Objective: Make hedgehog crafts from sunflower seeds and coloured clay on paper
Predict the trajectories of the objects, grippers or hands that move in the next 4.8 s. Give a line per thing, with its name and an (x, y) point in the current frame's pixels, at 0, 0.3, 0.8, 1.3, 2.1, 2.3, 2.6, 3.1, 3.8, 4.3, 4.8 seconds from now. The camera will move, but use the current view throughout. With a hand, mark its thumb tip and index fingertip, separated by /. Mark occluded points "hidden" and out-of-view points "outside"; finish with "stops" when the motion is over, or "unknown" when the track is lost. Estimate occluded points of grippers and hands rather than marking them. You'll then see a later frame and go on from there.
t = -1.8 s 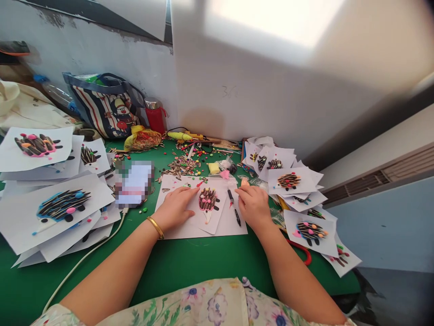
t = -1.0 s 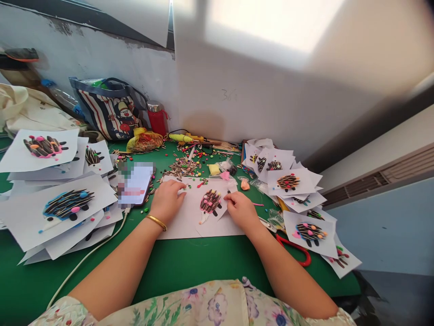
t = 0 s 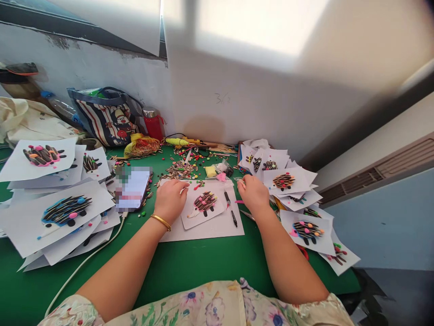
small bag of peach clay: (240, 185) (240, 184) (211, 196) (206, 204) (207, 204) (205, 205) (205, 207) (241, 187) (243, 188) stops
small bag of pink clay: (221, 177) (221, 177) (221, 177) (221, 177) (221, 177) (221, 177) (221, 177) (221, 177) (218, 180) (210, 208) (212, 205)
left hand: (186, 188)/(188, 187) (189, 189)/(192, 189) (198, 198)/(201, 198) (204, 207)/(206, 204) (202, 206)/(207, 204) (204, 209)/(208, 208) (203, 208)/(206, 208) (188, 189)/(189, 187) (203, 202)/(206, 199) (208, 210)/(207, 211) (206, 207)/(201, 211)
right hand: (240, 182)/(243, 183) (241, 184)/(242, 183) (218, 200)/(217, 190) (214, 209)/(205, 197) (213, 207)/(207, 196) (212, 208)/(205, 198) (210, 211)/(202, 200) (245, 189)/(240, 182) (224, 194)/(219, 188) (204, 218)/(203, 197) (205, 217)/(206, 196)

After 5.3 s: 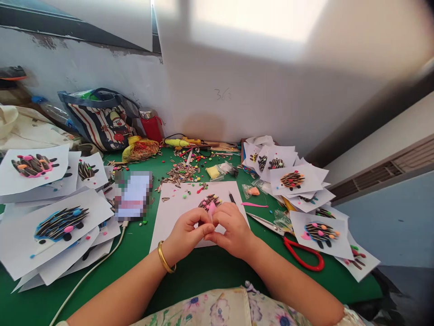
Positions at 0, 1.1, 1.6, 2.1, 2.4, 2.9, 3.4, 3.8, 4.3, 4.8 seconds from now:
small bag of pink clay: (212, 209) (212, 212) (209, 213) (216, 213) (220, 212) (217, 216) (216, 218) (217, 215) (221, 208) (218, 211)
left hand: (216, 225)/(210, 231) (213, 226)/(210, 236) (208, 226)/(206, 237) (210, 219)/(203, 224) (205, 215)/(205, 216) (210, 217)/(216, 211) (212, 218)/(213, 219) (208, 213)/(209, 215) (201, 205)/(200, 204) (212, 219)/(215, 218)
right hand: (204, 236)/(215, 231) (215, 228)/(220, 236) (220, 225)/(227, 234) (211, 234)/(209, 203) (217, 218)/(214, 204) (213, 218)/(211, 209) (215, 218)/(208, 206) (216, 217)/(209, 203) (215, 215)/(216, 197) (217, 209)/(219, 209)

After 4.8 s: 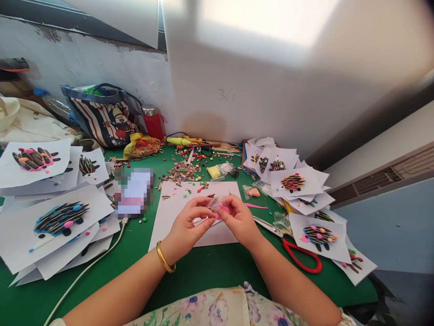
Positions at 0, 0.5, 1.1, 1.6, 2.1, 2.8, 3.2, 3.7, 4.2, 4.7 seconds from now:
small bag of pink clay: (220, 211) (227, 225) (219, 224) (237, 197) (242, 192) (248, 186) stops
left hand: (213, 218)/(215, 218) (208, 212)/(209, 213) (212, 218)/(215, 219) (210, 214)/(211, 215) (211, 209)/(212, 212) (215, 216)/(214, 217) (212, 213)/(215, 217) (214, 218)/(219, 221) (211, 215)/(211, 220) (212, 215)/(211, 218)
right hand: (218, 209)/(220, 208) (221, 208)/(219, 209) (220, 212)/(224, 217) (243, 190)/(238, 192) (245, 195)/(234, 187) (212, 222)/(208, 212) (213, 219)/(209, 211) (214, 218)/(211, 209) (215, 220)/(212, 210) (217, 219)/(208, 214)

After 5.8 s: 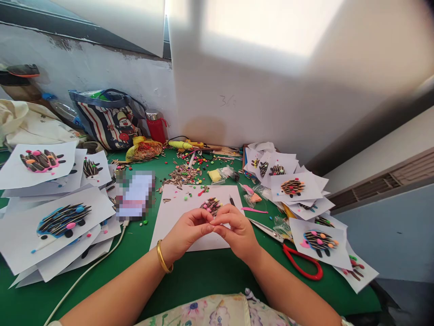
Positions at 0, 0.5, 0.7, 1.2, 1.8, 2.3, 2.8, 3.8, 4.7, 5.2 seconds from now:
paper card with pink seed hedgehog: (211, 206) (211, 206) (211, 206) (211, 206) (211, 224) (215, 217) stops
left hand: (217, 226)/(213, 224) (206, 207)/(206, 211) (194, 196)/(196, 201) (201, 203)/(204, 207) (207, 274)/(210, 256) (207, 270)/(209, 255) (207, 262)/(206, 255) (203, 253)/(203, 235) (197, 239)/(201, 237) (196, 238)/(201, 238)
right hand: (215, 227)/(211, 224) (226, 216)/(226, 218) (232, 213)/(232, 219) (216, 233)/(213, 234) (227, 231)/(217, 228) (222, 253)/(210, 247) (230, 236)/(223, 226) (218, 251)/(208, 241) (216, 250)/(207, 234) (212, 254)/(206, 242)

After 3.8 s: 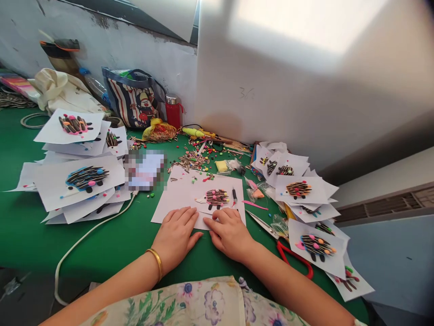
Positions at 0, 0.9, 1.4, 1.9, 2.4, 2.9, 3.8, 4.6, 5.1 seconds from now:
pink plastic clay tool: (256, 206) (256, 206) (256, 206) (256, 206) (256, 206) (256, 206) (248, 201) (213, 229) (216, 233)
left hand: (199, 231)/(202, 216) (196, 217)/(200, 217) stops
right hand: (213, 232)/(206, 222) (211, 231)/(205, 215) (207, 233)/(204, 223) (214, 227)/(209, 227) (212, 233)/(205, 224) (217, 229)/(208, 222) (255, 203)/(255, 207) (219, 231)/(220, 235) (224, 234)/(225, 239)

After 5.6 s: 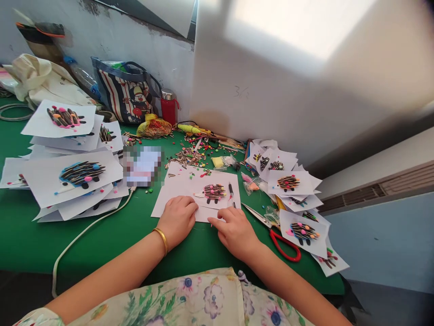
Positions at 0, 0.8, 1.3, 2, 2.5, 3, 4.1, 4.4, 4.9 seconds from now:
right hand: (221, 226)/(209, 219) (216, 224)/(205, 215) (220, 225)/(209, 220) (217, 223)/(204, 215) (215, 215)/(203, 211) (220, 218)/(206, 213) (208, 201)/(198, 196) (210, 201)/(200, 194) (210, 202)/(201, 195)

